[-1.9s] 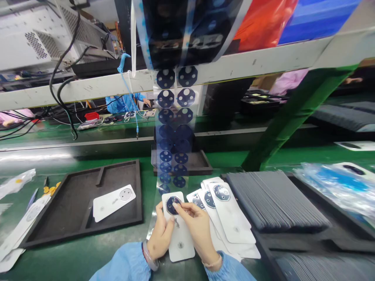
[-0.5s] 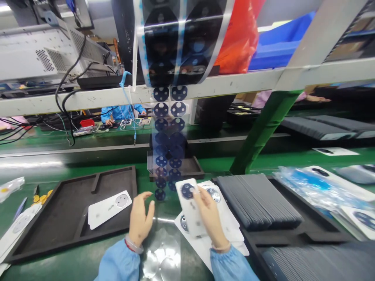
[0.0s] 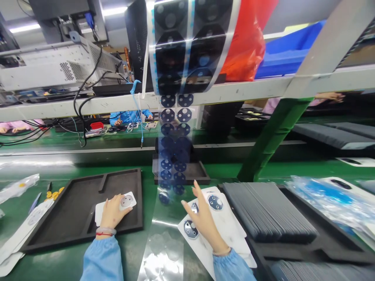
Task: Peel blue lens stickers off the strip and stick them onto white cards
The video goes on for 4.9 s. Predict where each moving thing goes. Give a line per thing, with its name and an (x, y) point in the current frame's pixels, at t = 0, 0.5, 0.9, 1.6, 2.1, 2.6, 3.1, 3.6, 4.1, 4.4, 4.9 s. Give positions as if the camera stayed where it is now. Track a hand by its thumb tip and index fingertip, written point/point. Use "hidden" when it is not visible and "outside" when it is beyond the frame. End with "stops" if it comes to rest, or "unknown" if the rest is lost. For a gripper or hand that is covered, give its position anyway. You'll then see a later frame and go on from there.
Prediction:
white phone back card: (117, 207) (116, 209) (143, 221) (146, 227) (149, 236) (155, 234) (150, 233) (148, 222) (156, 225) (174, 238) (173, 239)
round blue lens sticker: (164, 198) (164, 198) (164, 198) (169, 208) (168, 208) (168, 207) (167, 206) (164, 214) (180, 204) (172, 205) (166, 207)
left hand: (128, 207)/(125, 197) (115, 193)/(120, 183) (145, 199)/(161, 200) (147, 203)/(167, 211) (156, 218)/(166, 211) (164, 238)/(169, 213) (154, 221)/(167, 210) (150, 203)/(148, 195) (159, 204)/(150, 201) (166, 213)/(164, 208) (161, 216)/(160, 206)
right hand: (186, 200)/(195, 182) (176, 209)/(175, 195) (175, 209)/(180, 191) (174, 213)/(166, 207) (175, 213)/(167, 211) (176, 213)/(167, 204) (175, 219)/(170, 223) (171, 216)/(178, 218) (180, 207)/(183, 209) (175, 210)/(182, 216) (175, 214)/(182, 223)

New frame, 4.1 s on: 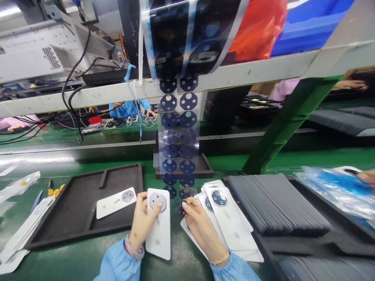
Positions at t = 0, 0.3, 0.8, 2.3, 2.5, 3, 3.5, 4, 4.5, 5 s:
white phone back card: (158, 224) (177, 237) (177, 238) (175, 235) stops
round blue lens sticker: (183, 208) (175, 211) (172, 214) (171, 210) (170, 215) (171, 213) stops
left hand: (161, 201)/(151, 197) (168, 210)/(166, 204) (163, 212)/(162, 202) (160, 212)/(161, 202) (162, 212)/(161, 202) (161, 209)/(158, 200) (164, 214)/(162, 202) (165, 217)/(173, 211) (167, 216)/(169, 209) (166, 214)/(166, 208)
right hand: (183, 203)/(186, 205) (178, 207)/(185, 213) (177, 211)/(185, 220) (174, 217)/(177, 221) (174, 219)/(177, 224) (171, 213)/(186, 215) stops

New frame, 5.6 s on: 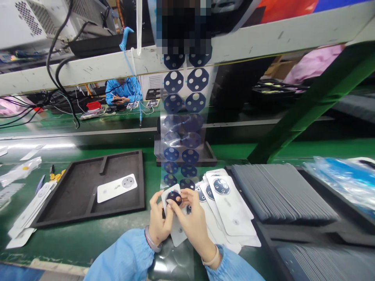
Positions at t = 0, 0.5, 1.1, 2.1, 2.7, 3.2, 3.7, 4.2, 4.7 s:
white phone back card: (176, 216) (176, 215) (172, 219) (179, 222) (226, 183) (229, 194) (226, 196) stops
white phone back card: (117, 188) (117, 188) (117, 188) (117, 188) (117, 189) (115, 183) (156, 208) (152, 205) (153, 211)
round blue lens sticker: (173, 199) (170, 195) (167, 198) (174, 203) (220, 161) (219, 175) stops
round blue lens sticker: hidden hidden hidden hidden (184, 183) (184, 183) (191, 188) (184, 190) (177, 183)
clear strip of blue stickers: (182, 125) (182, 125) (182, 125) (182, 125) (182, 125) (182, 125) (182, 136) (178, 135) (178, 132)
left hand: (172, 205)/(171, 197) (167, 199)/(168, 192) (168, 195)/(155, 188) (166, 200)/(165, 193) (127, 182)/(120, 170) (128, 180)/(115, 172) (153, 185)/(173, 189) (153, 189)/(167, 188) (149, 202)/(166, 189)
right hand: (172, 200)/(179, 192) (171, 199)/(180, 183) (171, 201)/(173, 186) (173, 200)/(178, 186) (214, 182)/(223, 172) (198, 187)/(210, 170) (181, 188)/(183, 167) (176, 193)/(176, 184) (182, 187)/(178, 179)

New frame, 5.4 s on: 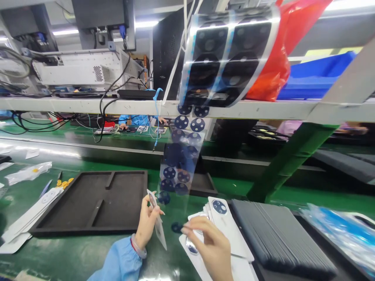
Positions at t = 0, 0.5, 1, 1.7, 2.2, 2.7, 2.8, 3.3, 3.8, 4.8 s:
white phone back card: (158, 221) (171, 242) (171, 242) (170, 242) (170, 242) (174, 240) (176, 241) (223, 237) (226, 230) hidden
round blue lens sticker: (178, 228) (169, 218) (169, 220) (169, 220) (170, 219) (171, 217) (173, 219) (220, 214) (214, 213) hidden
pile of white cards with blue stickers: (220, 244) (220, 244) (220, 244) (220, 244) (220, 244) (220, 244) (220, 244) (221, 249) (222, 252) (212, 233)
left hand: (159, 205)/(155, 196) (159, 211)/(164, 209) (160, 212)/(166, 211) (161, 213)/(167, 210) (164, 215)/(168, 210) (169, 218)/(169, 207) (171, 220)/(172, 212) (191, 240)/(187, 223) (189, 256)/(190, 249) (200, 230)/(195, 221)
right hand: (182, 226)/(183, 226) (171, 218)/(174, 220) (170, 219)/(173, 221) (170, 218)/(173, 221) (172, 218)/(172, 220) (177, 215)/(193, 201) (176, 214)/(177, 210) (227, 207)/(223, 212) (202, 216)/(212, 205) unknown

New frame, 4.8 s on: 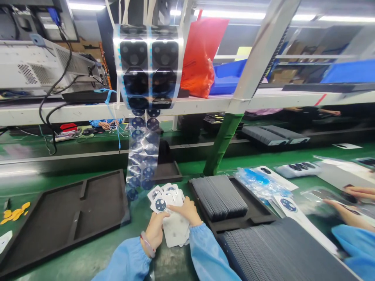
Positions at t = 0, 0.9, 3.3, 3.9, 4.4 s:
pile of white cards with blue stickers: (172, 215) (169, 207) hidden hidden (166, 218)
left hand: (169, 214)/(166, 207) (171, 202)/(158, 189) unknown

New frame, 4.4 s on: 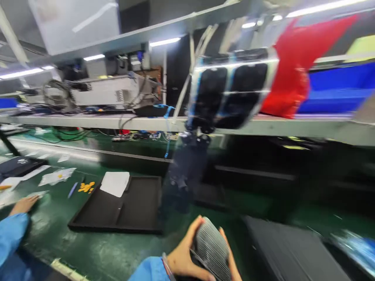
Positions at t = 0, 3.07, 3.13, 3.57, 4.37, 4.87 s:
clear strip of blue stickers: (186, 173) (186, 173) (186, 173) (186, 173) (186, 173) (203, 178)
stack of plain white cards: (115, 183) (116, 183) (116, 183) (135, 200) (146, 206) (141, 205)
left hand: outside/(203, 219) (118, 190)/(124, 183) (119, 187)/(124, 181) (140, 206)/(144, 200) (153, 198)/(153, 189) (160, 199)/(161, 204)

